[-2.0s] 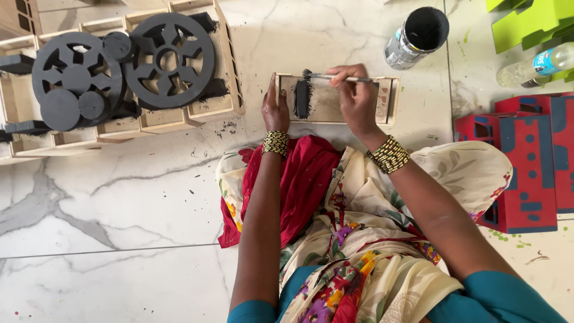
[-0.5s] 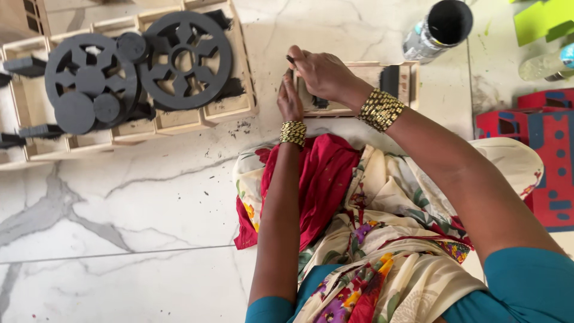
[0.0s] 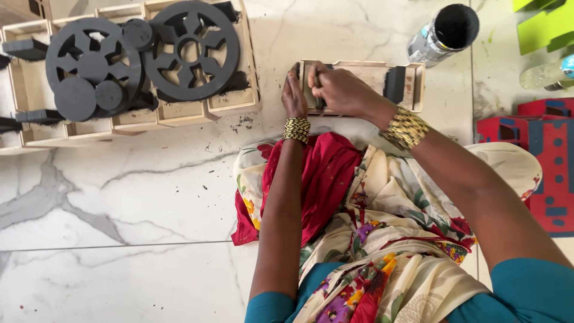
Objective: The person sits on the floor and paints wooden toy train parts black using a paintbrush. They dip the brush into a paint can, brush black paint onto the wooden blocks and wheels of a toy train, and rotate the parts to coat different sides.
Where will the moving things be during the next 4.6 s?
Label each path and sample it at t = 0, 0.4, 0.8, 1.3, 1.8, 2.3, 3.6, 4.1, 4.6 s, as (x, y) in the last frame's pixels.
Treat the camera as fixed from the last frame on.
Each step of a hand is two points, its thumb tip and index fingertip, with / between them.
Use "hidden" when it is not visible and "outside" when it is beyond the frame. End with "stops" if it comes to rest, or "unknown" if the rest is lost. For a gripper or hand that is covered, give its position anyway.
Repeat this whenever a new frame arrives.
paintbrush: (317, 85) (436, 60) (444, 76) (476, 94) (452, 94) (436, 101) (445, 95) (433, 99) (431, 105)
wooden toy train car with two black blocks: (361, 88) (355, 88) (353, 86) (351, 83) (334, 50) outside outside stops
large black wheel with cut-outs: (190, 50) (190, 50) (190, 50) (190, 50) (190, 50) (190, 50) (190, 50) (189, 45) (80, 37)
left hand: (289, 70)/(295, 60) (304, 74)/(289, 62) (297, 75)/(283, 64) (291, 85)/(270, 79) (294, 88)/(292, 106) outside (189, 92)/(184, 106) (188, 72)/(194, 79) (88, 77)/(104, 80)
right hand: (316, 92)/(321, 90) (421, 51)/(425, 54) (434, 74)/(438, 75) (479, 91)/(489, 89) (452, 93)/(461, 90) (436, 102)/(441, 99) (445, 92)/(453, 91) (432, 97)/(441, 94) (430, 102)/(437, 99)

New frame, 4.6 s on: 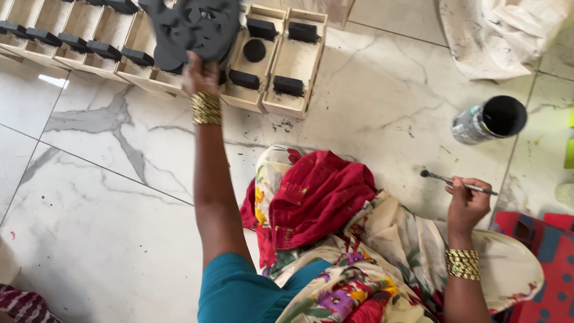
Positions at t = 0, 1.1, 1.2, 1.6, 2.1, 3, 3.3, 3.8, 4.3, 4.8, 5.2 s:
paintbrush: (458, 183) (449, 182) (447, 181) (445, 177) (461, 181) (469, 183) (472, 186) (459, 161) (425, 165) (439, 177) (377, 172)
wooden toy train car with two black blocks: (296, 61) (296, 61) (296, 61) (296, 61) (296, 63) (399, 102) (399, 104) (402, 105) (401, 124) stops
large black wheel with cut-outs: (196, 18) (152, 40) stops
small black disc: (255, 50) (255, 48) (232, 31) (191, 35) stops
left hand: (185, 47)/(195, 54) (265, 59)/(245, 33) (247, 48)/(218, 26) (309, 94)/(298, 68) (307, 88)/(292, 76) (361, 106)/(345, 102) (312, 104)/(342, 106) (362, 123)/(354, 108) (355, 152)/(357, 142) (365, 143)/(363, 132) (342, 136)/(350, 139)
right hand: (458, 180)/(466, 180) (447, 179)/(452, 180) (445, 179)/(452, 178) (444, 175)/(449, 175) (462, 178)/(469, 179) (472, 184)/(480, 185) (476, 185)/(484, 187) (457, 161)/(465, 160) (422, 162)/(423, 163) (436, 174)/(440, 174) (378, 181)/(375, 180)

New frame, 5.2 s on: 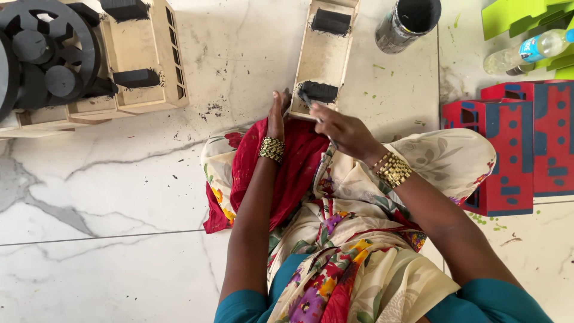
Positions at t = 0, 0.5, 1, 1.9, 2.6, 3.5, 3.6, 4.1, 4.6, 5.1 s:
paintbrush: (318, 118) (320, 112) (398, 93) (349, 83) (343, 92) (454, 39) (470, 19) (418, 23) (423, 23) (464, 24)
wooden toy train car with two black blocks: (325, 57) (323, 56) (328, 68) (322, 85) (324, 84) (322, 86) (321, 86) (317, 89) (318, 86) (319, 83)
left hand: (273, 93)/(284, 91) (279, 86)/(287, 84) (285, 71)/(287, 65) (261, 69)/(254, 64) (262, 72)/(256, 67) (262, 74)/(251, 71) (258, 86)/(250, 84) (255, 99)/(247, 94) (256, 94)/(249, 89) (259, 85)/(250, 79)
right hand: (323, 125)/(320, 126) (323, 129)/(323, 125) (398, 94)/(402, 95) (350, 83)/(350, 87) (341, 88)/(343, 91) (446, 42)/(453, 43) (469, 19)/(477, 21) (417, 23)/(416, 24) (419, 22)/(423, 20) (479, 24)/(479, 23)

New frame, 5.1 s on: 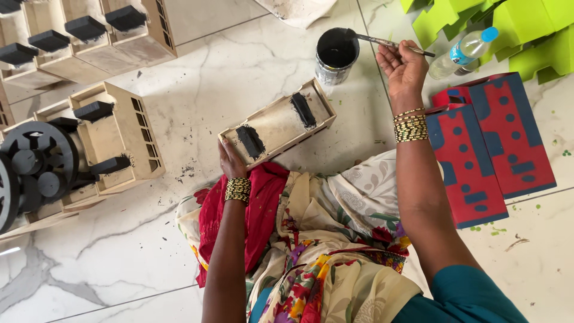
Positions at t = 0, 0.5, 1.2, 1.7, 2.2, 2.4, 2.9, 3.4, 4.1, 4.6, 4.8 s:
paintbrush: (390, 44) (360, 73) (326, 88) (335, 87) (341, 83) (335, 97) (309, 107) (317, 110) (307, 120) (310, 120) (301, 107)
wooden toy train car with two black blocks: (277, 125) (277, 123) (277, 125) (277, 125) (276, 125) (265, 130) (249, 139) stops
left hand: (224, 139)/(219, 134) (223, 138)/(219, 134) (223, 138)/(219, 134) (224, 139)/(219, 134) (223, 139)/(218, 134) (210, 139)/(210, 134) (194, 150)/(198, 143) stops
right hand: (402, 42)/(404, 40) (361, 69)/(369, 66) (317, 89)/(322, 89) (324, 88)/(329, 88) (336, 82)/(342, 81) (331, 94)/(337, 89) (302, 106)/(310, 106) (311, 108)/(317, 107) (304, 118)/(308, 119) (306, 120)/(311, 120) (298, 106)/(302, 108)

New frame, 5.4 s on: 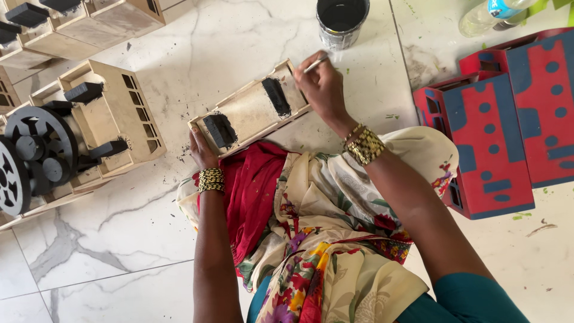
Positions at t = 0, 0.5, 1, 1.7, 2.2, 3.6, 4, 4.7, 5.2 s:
paintbrush: (307, 69) outside outside (346, 46) (310, 68) (315, 70) (311, 79) (314, 79) (314, 69)
right hand: (299, 69)/(304, 67) outside outside/(364, 1) (350, 41)/(355, 36) (308, 64)/(313, 60) (309, 68)/(315, 66) (308, 72)/(314, 70) (310, 74)/(315, 72) (309, 68)/(314, 66)

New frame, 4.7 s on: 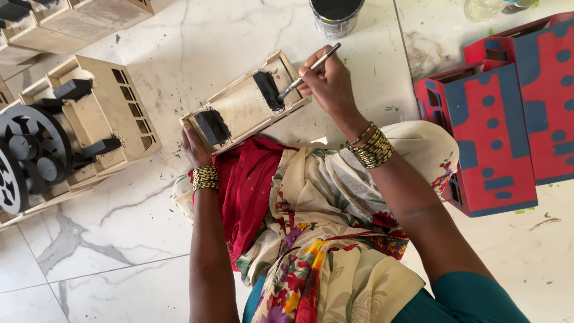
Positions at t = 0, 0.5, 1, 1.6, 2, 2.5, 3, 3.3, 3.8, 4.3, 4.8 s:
paintbrush: (309, 71) (309, 60) (299, 56) (299, 57) (285, 76) (291, 93) (267, 106) (253, 97) (278, 112) (283, 106) (293, 75)
wooden toy train car with two black blocks: (243, 107) (243, 108) (242, 108) (242, 108) (247, 103) (261, 90) (268, 86) stops
left hand: (185, 127)/(193, 120) (184, 128)/(192, 120) (184, 128)/(192, 120) (184, 128)/(194, 122) (190, 124)/(193, 116) (205, 108)/(203, 101) (212, 103)/(209, 94) stops
right hand: (305, 66)/(310, 63) (303, 59)/(309, 57) (293, 52)/(298, 51) (293, 53)/(301, 52) (280, 75)/(285, 73) (291, 102)/(292, 101) (267, 115)/(267, 117) (256, 115)/(255, 121) (289, 109)/(275, 113) (283, 108)/(281, 109) (287, 74)/(290, 74)

